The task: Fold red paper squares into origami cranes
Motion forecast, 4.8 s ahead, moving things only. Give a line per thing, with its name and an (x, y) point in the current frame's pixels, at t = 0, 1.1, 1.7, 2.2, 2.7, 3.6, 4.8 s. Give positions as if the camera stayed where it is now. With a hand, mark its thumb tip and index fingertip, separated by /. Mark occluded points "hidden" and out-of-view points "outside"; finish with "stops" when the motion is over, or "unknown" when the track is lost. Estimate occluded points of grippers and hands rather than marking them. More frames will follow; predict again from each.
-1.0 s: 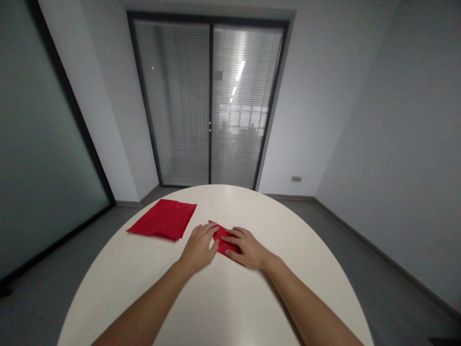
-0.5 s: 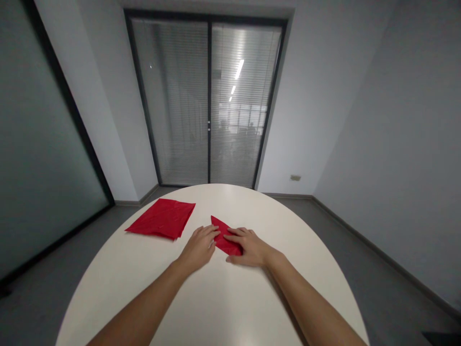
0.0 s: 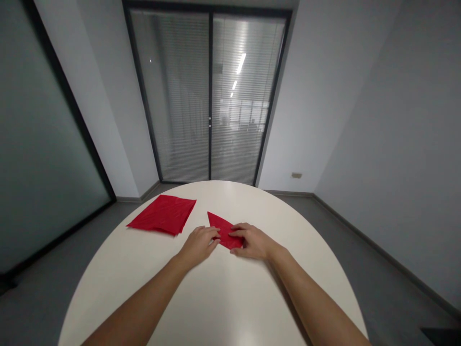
left hand: (219, 240)/(222, 239) (218, 239)/(220, 236) (218, 240)/(220, 236) (216, 236)/(220, 235) (214, 235)/(216, 239) (214, 234)/(221, 232) (211, 234)/(219, 229)
right hand: (233, 254)/(227, 236) (236, 243)/(232, 242) (237, 242)/(235, 245) (231, 242)/(229, 239) (230, 236)/(227, 232) (219, 246)/(217, 228) (227, 240)/(218, 236)

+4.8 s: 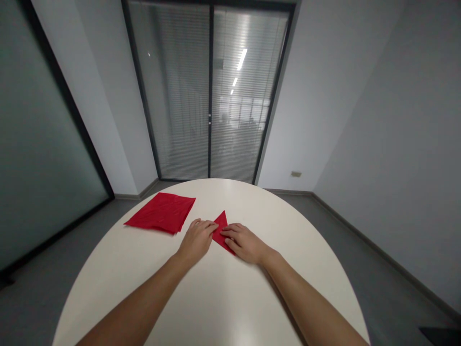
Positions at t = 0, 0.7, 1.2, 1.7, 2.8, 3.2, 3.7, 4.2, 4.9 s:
left hand: (210, 233)/(219, 228) (221, 243)/(226, 237) (219, 242)/(227, 237) (218, 238)/(223, 235) (215, 229)/(219, 230) (208, 223)/(213, 219) (205, 223)/(210, 218) (212, 231)/(217, 219) (222, 251)/(232, 238)
right hand: (227, 239)/(218, 235) (232, 238)/(223, 232) (234, 234)/(227, 228) (234, 230)/(232, 233) (232, 237)/(228, 228) (232, 232)/(227, 215) (232, 238)/(217, 228) (223, 250)/(215, 236) (227, 248)/(223, 225)

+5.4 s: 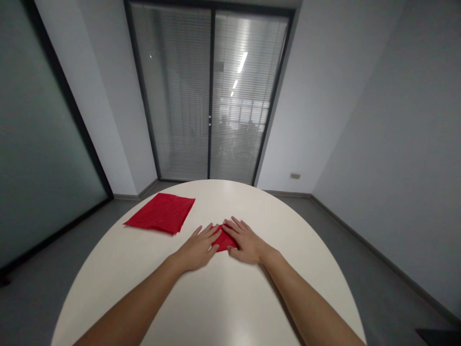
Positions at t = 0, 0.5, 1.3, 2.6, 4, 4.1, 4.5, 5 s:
left hand: (217, 245)/(223, 231) (212, 236)/(221, 230) (218, 241)/(223, 235) (215, 240)/(219, 238) (213, 237)/(223, 233) (213, 237)/(223, 234) (218, 239)/(224, 238) (216, 250)/(224, 239)
right hand: (229, 249)/(223, 227) (226, 243)/(226, 224) (235, 246)/(229, 235) (233, 238)/(230, 237) (234, 231)/(229, 232) (234, 231)/(229, 232) (229, 235)/(224, 235) (231, 238)/(223, 234)

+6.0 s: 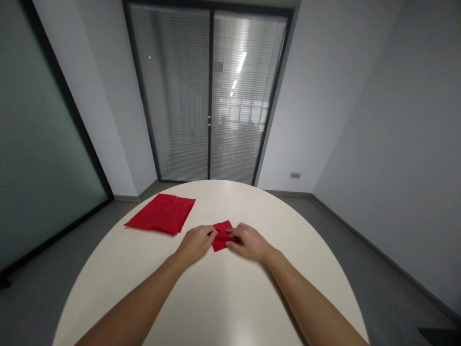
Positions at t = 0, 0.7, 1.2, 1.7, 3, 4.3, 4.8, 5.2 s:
folded red origami paper: (223, 235) (222, 235) (223, 236) (222, 238) (221, 237) (224, 242) stops
left hand: (215, 232)/(216, 237) (212, 234)/(219, 227) (214, 239)/(225, 235) (217, 242)/(224, 237) (218, 240)/(223, 233) (219, 240)/(223, 222) (220, 240)/(224, 222) (218, 237)/(223, 226)
right hand: (228, 242)/(228, 242) (231, 237)/(223, 234) (232, 242)/(223, 242) (226, 245)/(221, 243) (228, 238)/(220, 233) (236, 242)/(228, 238) (239, 243)/(226, 240) (240, 244)/(231, 246)

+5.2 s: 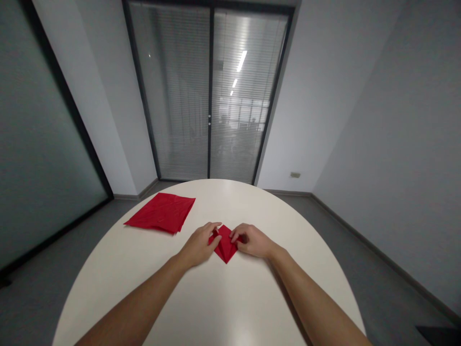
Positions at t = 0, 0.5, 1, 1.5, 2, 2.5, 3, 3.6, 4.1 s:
left hand: (219, 236)/(223, 225) (219, 237)/(223, 235) (217, 230)/(219, 231) (216, 228)/(216, 229) (215, 229)/(214, 229) (216, 232)/(218, 226) (216, 230)/(219, 228) (215, 232)/(215, 232) (214, 227)/(213, 230)
right hand: (241, 244)/(232, 245) (240, 236)/(237, 235) (234, 228)/(235, 229) (233, 230)/(230, 223) (237, 231)/(233, 221) (234, 230)/(234, 231) (235, 229)/(236, 230) (233, 229)/(232, 229) (230, 230)/(230, 230)

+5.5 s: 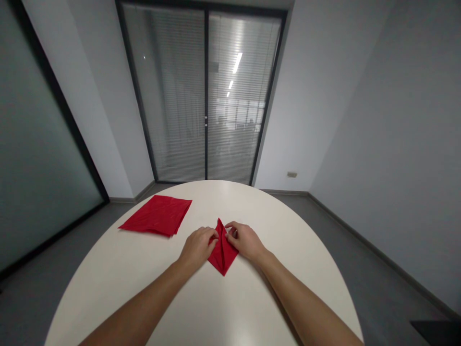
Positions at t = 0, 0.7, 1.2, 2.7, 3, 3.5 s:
folded red origami paper: (223, 249) (222, 242) (223, 242) (224, 242) (224, 241) (221, 239)
left hand: (213, 239)/(217, 240) (216, 246)/(224, 236) (212, 247)/(228, 237) (217, 247)/(228, 239) (215, 248)/(227, 241) (218, 251)/(225, 235)
right hand: (229, 234)/(224, 228) (239, 227)/(233, 226) (240, 231)/(240, 238) (245, 229)/(240, 228) (242, 230)/(239, 232) (225, 240)/(224, 227)

